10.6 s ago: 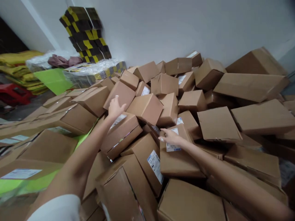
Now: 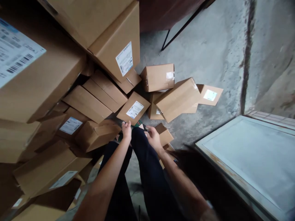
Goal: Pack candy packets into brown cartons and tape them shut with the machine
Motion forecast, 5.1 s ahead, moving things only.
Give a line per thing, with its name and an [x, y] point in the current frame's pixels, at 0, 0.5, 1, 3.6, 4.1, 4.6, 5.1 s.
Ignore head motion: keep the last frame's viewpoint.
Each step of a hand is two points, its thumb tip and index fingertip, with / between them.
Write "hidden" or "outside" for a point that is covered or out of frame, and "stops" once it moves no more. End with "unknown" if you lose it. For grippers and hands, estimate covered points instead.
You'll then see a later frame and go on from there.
brown carton with white label: [133, 109] [132, 113] [162, 98] hidden hidden hidden hidden
large brown labelled carton: [178, 99] [178, 99] hidden [182, 106] hidden hidden hidden
left hand: [130, 120]/[125, 119] [116, 122]/[123, 120] [121, 123]/[131, 116] [177, 90]/[166, 74] unknown
right hand: [146, 129]/[148, 126] [131, 111]/[137, 106] [201, 104]/[201, 94] unknown

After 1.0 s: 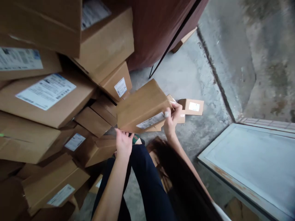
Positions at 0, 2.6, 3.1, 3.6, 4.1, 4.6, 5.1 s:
small brown carton: hidden [179, 117] [179, 117] [179, 117] [179, 117] [180, 112] [177, 103]
left hand: [116, 127]/[125, 123] [158, 103]/[149, 93] unknown

